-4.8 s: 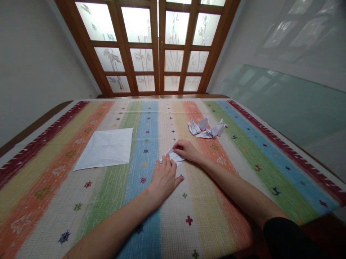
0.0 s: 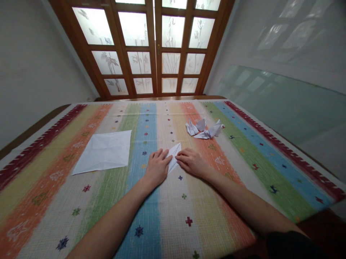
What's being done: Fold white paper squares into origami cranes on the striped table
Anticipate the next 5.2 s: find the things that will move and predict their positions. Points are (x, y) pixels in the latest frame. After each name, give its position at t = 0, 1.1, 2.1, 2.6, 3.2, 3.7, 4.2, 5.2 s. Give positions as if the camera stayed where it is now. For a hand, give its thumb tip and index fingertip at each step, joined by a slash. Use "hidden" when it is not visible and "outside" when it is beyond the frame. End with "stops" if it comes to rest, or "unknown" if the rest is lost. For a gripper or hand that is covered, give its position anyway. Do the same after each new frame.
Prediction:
partly folded white paper crane: (173, 156) (171, 153) (172, 154) (169, 148) (169, 148) (169, 148) (165, 148) (171, 150)
left hand: (167, 163)/(173, 158) (168, 156)/(165, 147) (169, 155)/(164, 145) (169, 154)/(165, 157) (169, 155)/(163, 159) (164, 151)/(158, 146) (168, 152)/(168, 154) (170, 156)/(169, 158)
right hand: (177, 161)/(175, 160) (177, 158)/(177, 153) (172, 160)/(173, 158) (176, 159)/(177, 156) (176, 158)/(178, 163) (176, 155)/(182, 154) (172, 161)/(177, 160) (174, 157)/(176, 159)

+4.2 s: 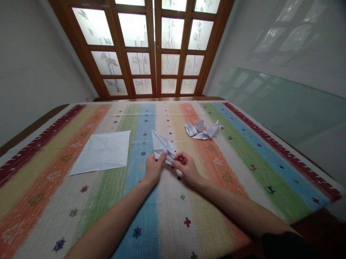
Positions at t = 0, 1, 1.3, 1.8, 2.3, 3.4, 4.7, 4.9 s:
partly folded white paper crane: (164, 148) (170, 150) (172, 147) (172, 148) (168, 147) (165, 149) stops
left hand: (167, 152)/(167, 155) (169, 156)/(167, 158) (168, 156)/(168, 157) (169, 159)/(172, 157) (168, 154)/(167, 158) (170, 154)/(166, 152) (174, 159)/(170, 155) (174, 159)/(170, 155)

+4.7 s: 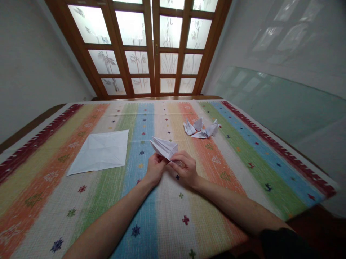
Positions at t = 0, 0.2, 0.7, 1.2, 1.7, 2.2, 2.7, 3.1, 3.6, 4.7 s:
partly folded white paper crane: (165, 149) (165, 149) (166, 149) (171, 158) (168, 163) (169, 163) (170, 150) (170, 151) (171, 157) (172, 150)
left hand: (173, 158)/(168, 154) (173, 158)/(168, 154) (173, 159)/(171, 155) (169, 156)/(169, 152) (164, 157)/(166, 157) (165, 161)/(163, 161) (164, 154)/(159, 156) (165, 155)/(161, 147) (164, 152)/(160, 153) (168, 158)/(163, 145)
right hand: (171, 162)/(170, 162) (171, 162)/(168, 162) (171, 156)/(175, 159) (179, 151)/(184, 136) (173, 163)/(168, 162) (174, 156)/(171, 154) (177, 151)/(182, 141) (170, 166)/(169, 153) (174, 154)/(171, 152) (175, 152)/(181, 143)

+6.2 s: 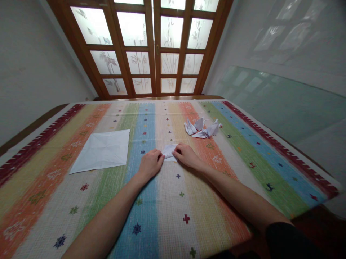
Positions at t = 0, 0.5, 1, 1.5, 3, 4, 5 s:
left hand: (163, 156)/(162, 160) (160, 156)/(160, 158) (181, 175)/(176, 159) (183, 176)/(178, 158) (181, 174)/(171, 159) (180, 174)/(168, 162) (180, 174)/(173, 157)
right hand: (173, 153)/(175, 156) (175, 152)/(176, 156) (177, 152)/(174, 152) (180, 152)/(176, 152) (169, 152)/(167, 154) (170, 153)/(167, 154) (177, 149)/(174, 149)

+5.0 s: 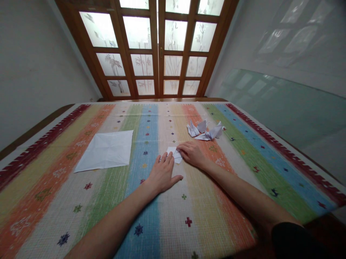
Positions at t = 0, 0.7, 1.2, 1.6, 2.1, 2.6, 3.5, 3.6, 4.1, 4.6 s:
left hand: (182, 176)/(175, 159) (175, 165)/(174, 156) (177, 169)/(174, 154) (177, 169)/(174, 152) (170, 160)/(172, 154) (172, 161)/(169, 164) (168, 158)/(167, 155) (169, 158)/(170, 155) (167, 158)/(169, 156) (166, 159)/(165, 161)
right hand: (179, 151)/(176, 150) (179, 159)/(176, 159) (176, 156)/(176, 159) (175, 157)/(176, 157) (176, 158)/(174, 156) (176, 160)/(177, 163) (175, 156)/(177, 157) (175, 156)/(176, 153) (174, 157)/(169, 156) (175, 157)/(170, 155)

